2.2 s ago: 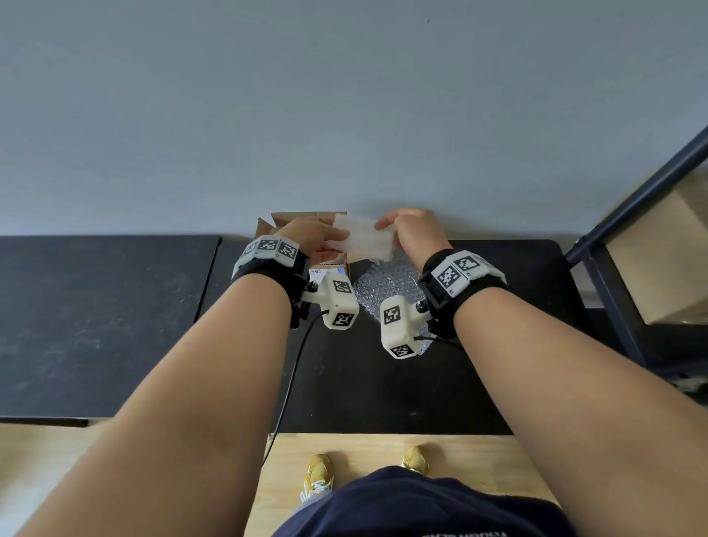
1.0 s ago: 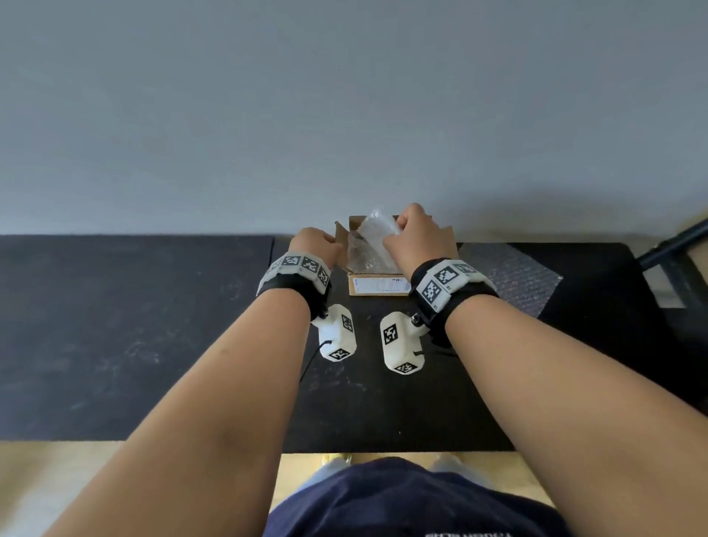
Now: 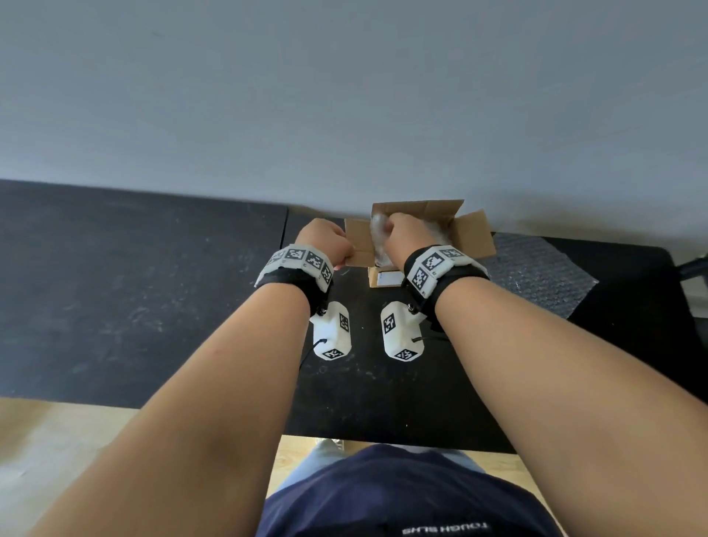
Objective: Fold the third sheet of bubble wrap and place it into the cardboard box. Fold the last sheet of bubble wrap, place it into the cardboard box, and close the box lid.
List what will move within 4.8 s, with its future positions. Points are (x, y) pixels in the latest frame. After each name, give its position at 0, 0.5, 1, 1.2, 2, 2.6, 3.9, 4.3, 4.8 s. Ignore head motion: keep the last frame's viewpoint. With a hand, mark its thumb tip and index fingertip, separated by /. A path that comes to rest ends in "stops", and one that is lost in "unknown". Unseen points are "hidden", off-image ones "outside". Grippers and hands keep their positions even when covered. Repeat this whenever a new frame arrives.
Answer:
square bubble wrap sheet: (533, 275) (533, 275) (533, 275) (533, 275) (533, 275) (533, 275) (533, 275) (551, 300) (542, 302)
left hand: (349, 251)/(351, 257) (350, 253)/(345, 255) (351, 250)/(346, 257) (353, 250)/(348, 257) (351, 249)/(345, 254) (350, 241)/(344, 246) (533, 284)/(535, 282) (497, 331)/(500, 307) (519, 355)/(502, 325)
right hand: (382, 219)/(385, 236) (377, 237)/(377, 241) (380, 243)/(379, 247) (395, 234)/(389, 237) (387, 249)/(379, 245) (383, 236)/(375, 236) (606, 310)/(585, 305) (559, 341)/(548, 337) (548, 359)/(541, 347)

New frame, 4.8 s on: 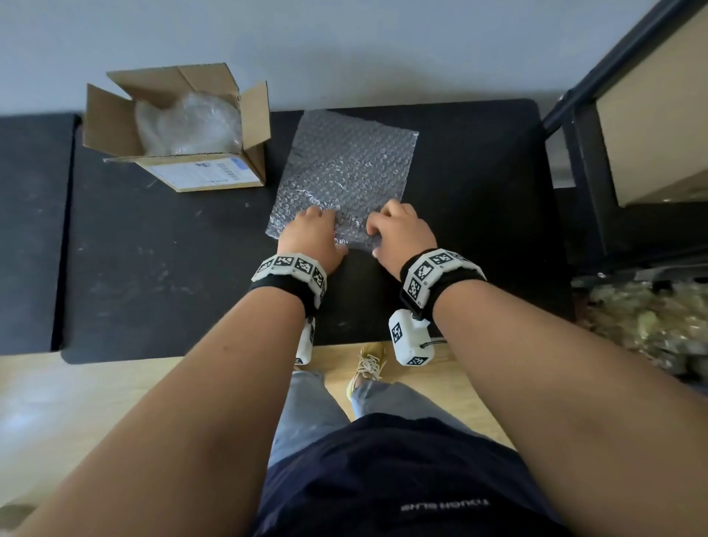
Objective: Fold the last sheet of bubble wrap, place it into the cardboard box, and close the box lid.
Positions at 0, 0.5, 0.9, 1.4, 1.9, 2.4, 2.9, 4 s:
square bubble wrap sheet: (345, 177) (351, 193) (364, 214) (363, 210) (367, 209) (371, 194) (363, 210) (367, 189)
left hand: (347, 245)/(333, 215) (322, 235)/(330, 231) (333, 233)/(331, 231) (319, 226)/(312, 213) (321, 220)/(339, 196) (354, 233)/(352, 202) (342, 230)/(360, 230) (326, 175)/(328, 168)
right hand: (379, 244)/(372, 232) (414, 203)/(411, 209) (414, 206)/(424, 210) (418, 198)/(421, 210) (413, 194)/(423, 193) (393, 216)/(383, 215) (389, 207)/(402, 205) (422, 175)/(398, 168)

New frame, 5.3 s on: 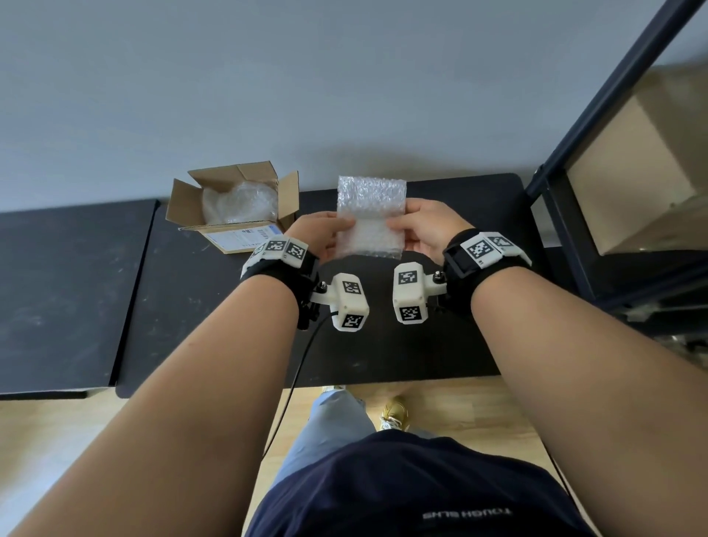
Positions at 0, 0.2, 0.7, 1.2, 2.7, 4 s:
square bubble wrap sheet: (371, 217) (369, 221) (341, 216) (289, 191) (243, 195) (244, 198)
left hand: (353, 226)/(353, 224) (347, 228)/(348, 229) (325, 216)/(323, 211) (286, 186)/(278, 180) (243, 217)/(254, 189) (246, 215)/(256, 189)
right hand: (388, 227)/(380, 218) (389, 228)/(376, 214) (382, 207)/(351, 205) (303, 200)/(312, 193) (267, 206)/(268, 211) (270, 192)/(270, 189)

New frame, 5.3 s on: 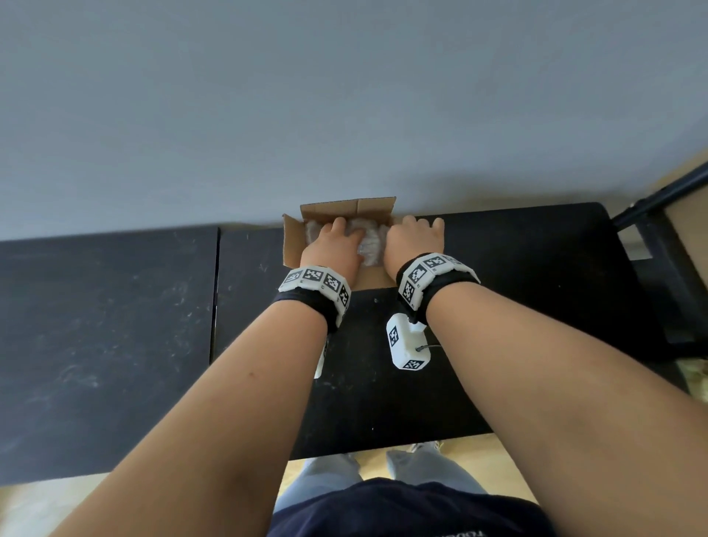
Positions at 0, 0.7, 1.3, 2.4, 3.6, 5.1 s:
square bubble wrap sheet: (368, 241) (352, 242) stops
left hand: (354, 253)/(361, 231) (307, 243)/(296, 223) (288, 276)/(277, 233) (274, 260)/(272, 242) (304, 249)/(287, 236) (304, 256)/(325, 244)
right hand: (397, 245)/(394, 243) (411, 235)/(420, 221) (378, 251)/(361, 224) (319, 251)/(316, 258) (414, 242)/(420, 216) (396, 248)/(384, 247)

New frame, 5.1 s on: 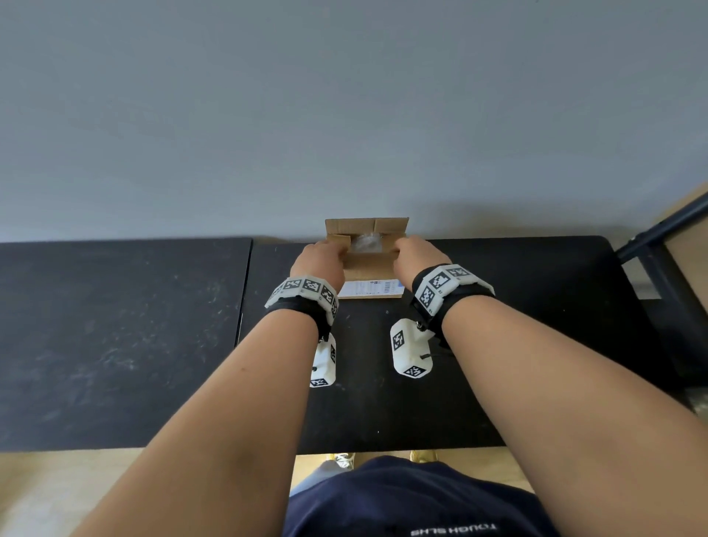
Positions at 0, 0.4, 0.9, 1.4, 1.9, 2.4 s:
small cardboard box: (370, 260) (371, 259) (367, 263) (375, 242) (382, 224) (386, 227)
left hand: (326, 262)/(345, 254) (334, 261)/(343, 206) (337, 274)/(351, 248) (343, 255)/(354, 226) (347, 233)/(363, 211) (349, 235)/(362, 206)
right hand: (408, 260)/(397, 260) (405, 260)/(403, 212) (406, 268)/(391, 235) (413, 249)/(398, 213) (414, 229)/(400, 201) (419, 228)/(405, 196)

